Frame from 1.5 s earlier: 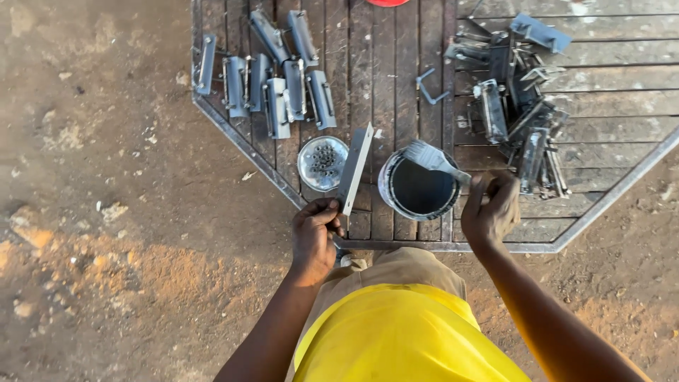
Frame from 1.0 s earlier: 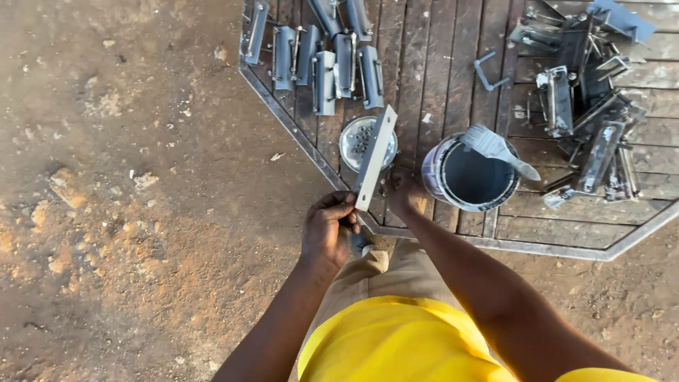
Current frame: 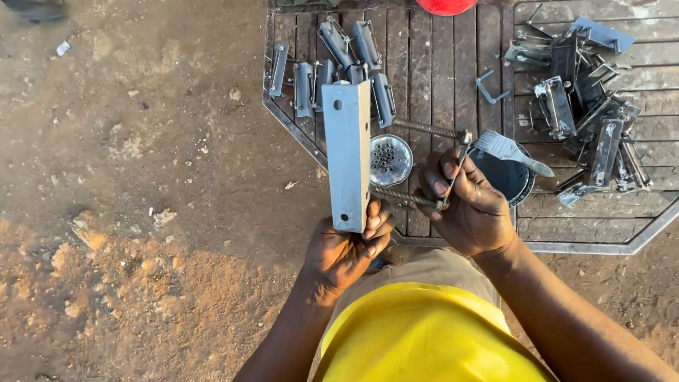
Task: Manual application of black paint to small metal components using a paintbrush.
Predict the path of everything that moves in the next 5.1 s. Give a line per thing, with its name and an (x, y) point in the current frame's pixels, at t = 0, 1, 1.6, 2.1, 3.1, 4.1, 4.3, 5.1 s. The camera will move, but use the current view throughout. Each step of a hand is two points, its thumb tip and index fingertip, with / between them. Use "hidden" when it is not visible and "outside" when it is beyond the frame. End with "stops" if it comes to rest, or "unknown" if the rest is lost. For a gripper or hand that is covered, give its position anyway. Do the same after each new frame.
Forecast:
gray metal angle bracket: (348, 155) (375, 162) (417, 165) (445, 172) (428, 175) (423, 163) (430, 157) (427, 154)
paintbrush: (511, 152) (511, 152) (511, 152) (511, 152) (511, 152) (511, 152) (511, 149) (547, 135)
square metal U-bolt: (440, 168) (452, 174) (441, 172) (424, 195) hidden hidden (408, 157) hidden
left hand: (358, 213)/(373, 209) (375, 226)/(392, 219) (411, 227)/(417, 219) (422, 222)/(425, 218) (433, 180)/(422, 162) (428, 169)/(427, 179) (425, 158)/(417, 168) (436, 154)/(428, 156)
right hand: (459, 170)/(453, 172) (471, 173)/(462, 174) (450, 177)/(458, 177) (442, 190)/(447, 170) (443, 170)/(448, 167) (428, 172)/(429, 163) (531, 132)/(540, 127) (588, 131)/(590, 130)

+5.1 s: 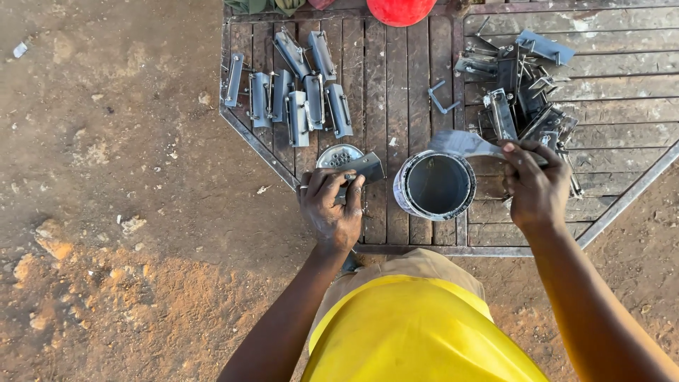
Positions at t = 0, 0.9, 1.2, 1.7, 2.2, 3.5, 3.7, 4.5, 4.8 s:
gray metal angle bracket: (352, 174) (361, 175) (364, 171) (373, 182) (371, 184) (347, 192) (351, 190) (367, 178) (368, 169)
paintbrush: (483, 147) (418, 182) (431, 182) (421, 168) (459, 154) (441, 180) (436, 197) (442, 206) (486, 210)
square metal U-bolt: hidden hidden hidden hidden hidden (344, 193) (347, 191) (365, 179) (365, 170)
left hand: (360, 174)/(354, 176) (376, 178)/(372, 179) (373, 173)/(371, 174) (379, 175)/(366, 189) (363, 177)/(353, 183) (362, 158)/(356, 169) (363, 156)/(360, 166) (376, 140)/(373, 151) (373, 129)/(368, 141)
right hand: (506, 150)/(508, 149) (425, 174)/(424, 173) (438, 176)/(432, 177) (435, 170)/(432, 169) (476, 157)/(472, 156) (457, 189)/(455, 192) (451, 204)/(453, 206) (453, 220)/(448, 219) (490, 205)/(487, 205)

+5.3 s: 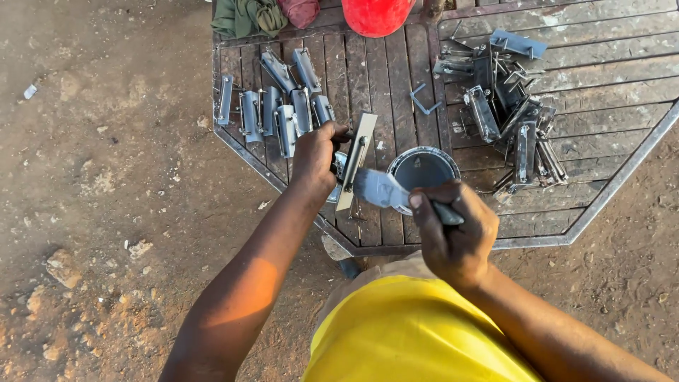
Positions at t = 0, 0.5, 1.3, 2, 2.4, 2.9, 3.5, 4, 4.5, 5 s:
gray metal angle bracket: (355, 162) (358, 179) (335, 173) (297, 219) (275, 227) (294, 214) (306, 200) (312, 199) (311, 206) (318, 211)
paintbrush: (401, 197) (437, 137) (442, 160) (429, 161) stops
square metal U-bolt: (353, 163) (354, 179) hidden hidden hidden (274, 223) hidden hidden hidden (301, 222)
square metal U-bolt: hidden hidden hidden hidden (366, 193) (343, 191) (346, 188) (348, 179) (348, 181) (348, 193)
left hand: (350, 124)/(349, 136) (360, 132)/(359, 143) (327, 169)/(322, 177) (309, 219)/(305, 224) (291, 251)/(296, 252) (305, 241)/(304, 248) (315, 228)/(315, 232) (319, 226)/(319, 228) (318, 235)/(312, 237) (324, 244)/(326, 245)
right hand: (421, 196)/(419, 204) (471, 136)/(469, 139) (467, 178)/(479, 182) (357, 202)/(364, 202) (368, 204)/(363, 209) (361, 196)/(355, 204) (371, 189)/(362, 188) (370, 179)/(364, 186) (370, 181)/(365, 189) (366, 199)/(365, 207)

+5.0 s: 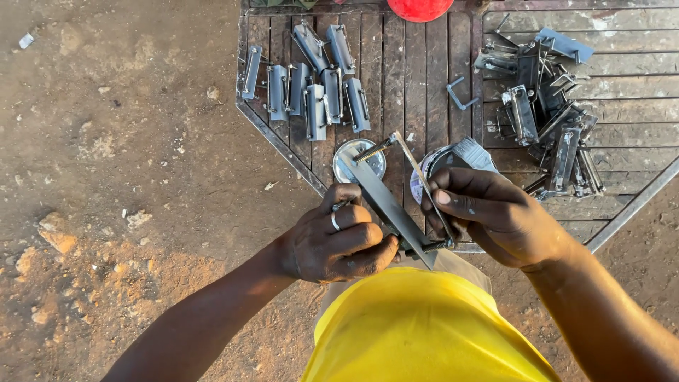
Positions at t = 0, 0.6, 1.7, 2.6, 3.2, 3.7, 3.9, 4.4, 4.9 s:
gray metal angle bracket: (386, 208) (395, 214) (415, 230) (414, 208) (367, 214) (323, 240) (319, 241) (305, 240) (307, 246)
square metal U-bolt: (366, 218) (377, 224) hidden (413, 204) (367, 210) (322, 238) (319, 236) (309, 236) (313, 242)
square metal U-bolt: (418, 191) (427, 200) (425, 226) (417, 193) (369, 209) (324, 233) (319, 233) (310, 236) (313, 242)
small metal nut: hidden hidden hidden hidden hidden hidden hidden (340, 196) (334, 209)
left hand: (389, 243)/(396, 245) (403, 246)/(390, 252) (429, 270)/(424, 275) (376, 197)/(399, 198) (349, 206)/(362, 197) (305, 237)/(315, 232) (300, 237)/(311, 231) (289, 229)/(297, 230) (291, 230)/(301, 231)
right hand: (440, 200)/(435, 208) (446, 207)/(431, 189) (434, 222)/(411, 224) (432, 203)/(382, 217) (395, 227)/(373, 236) (367, 176)/(373, 169) (366, 177)/(369, 172) (353, 192)/(345, 189) (336, 217)/(331, 205)

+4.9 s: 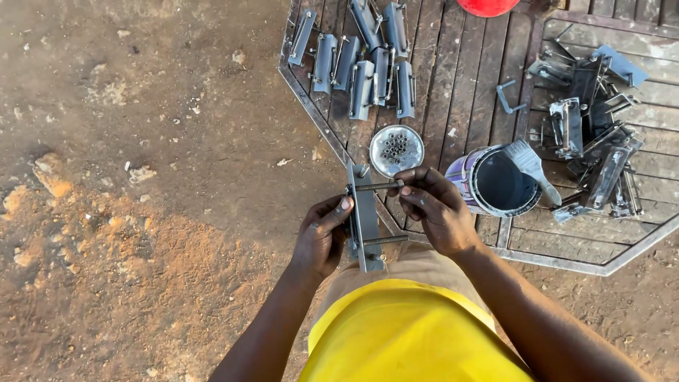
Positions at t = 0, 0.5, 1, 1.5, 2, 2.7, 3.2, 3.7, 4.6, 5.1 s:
gray metal angle bracket: (364, 218) (408, 215) (466, 194) (515, 193) (489, 198) (440, 215) (450, 223) (458, 223) (464, 229) (456, 209)
square metal U-bolt: (371, 214) (420, 209) (473, 190) (520, 188) (496, 195) (449, 214) (457, 222) (465, 221) (472, 225) (461, 204)
square metal U-bolt: (371, 214) (412, 208) (475, 189) (521, 188) (499, 195) (447, 214) (457, 222) (467, 222) (469, 224) (461, 205)
small metal nut: (400, 184) (447, 182) (506, 159) (554, 153) (532, 169) (499, 191) (506, 199) (519, 200) (505, 185) (498, 177)
left hand: (351, 198)/(359, 202) (398, 191)/(405, 193) (455, 170)/(460, 174) (503, 169)/(503, 173) (476, 174)/(480, 179) (432, 191)/(438, 193) (439, 198)/(448, 199) (447, 199)/(454, 196) (455, 200)/(462, 202) (442, 185)/(448, 188)
right hand: (403, 191)/(397, 179) (434, 191)/(439, 181) (507, 170)/(501, 155) (557, 159)/(547, 149) (541, 165)/(529, 166) (508, 198)/(519, 175) (502, 211)/(505, 193) (544, 169)/(515, 215) (520, 201)/(513, 200) (532, 214)/(510, 197)

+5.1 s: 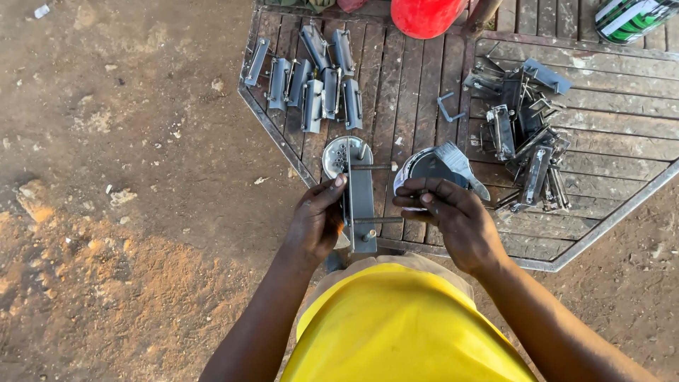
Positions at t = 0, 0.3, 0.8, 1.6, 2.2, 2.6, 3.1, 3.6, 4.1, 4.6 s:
gray metal angle bracket: (361, 197) (358, 193) (358, 189) (358, 189) (361, 193) (353, 194) (347, 199) (343, 201) (324, 207) (294, 231)
square metal U-bolt: (365, 193) (363, 186) (364, 183) (365, 183) (368, 188) (360, 190) (352, 193) (349, 195) (329, 200) (298, 226)
square metal U-bolt: (365, 194) (363, 187) (366, 184) (365, 185) (368, 189) (359, 190) (352, 194) (348, 196) (330, 200) (299, 225)
small metal nut: (394, 167) (387, 159) (386, 155) (387, 157) (390, 160) (379, 162) (371, 166) (367, 169) (341, 174) (307, 199)
small metal nut: hidden (404, 205) (403, 203) (402, 205) (403, 208) (394, 208) (385, 212) (381, 214) (361, 212) (328, 232)
left hand: (344, 176)/(354, 180) (341, 170)/(349, 175) (344, 170)/(347, 177) (346, 170)/(350, 176) (347, 172)/(353, 179) (336, 177)/(343, 183) (332, 181)/(337, 187) (330, 180)/(336, 188) (308, 192)/(315, 199) (279, 223)/(288, 226)
right hand: (422, 198)/(406, 184) (406, 207)/(401, 192) (406, 209)/(400, 190) (403, 192)/(395, 221) (406, 187)/(398, 226) (388, 208)/(379, 212) (388, 196)/(376, 235) (382, 197)/(382, 236) (351, 191)/(353, 205) (344, 173)/(342, 166)

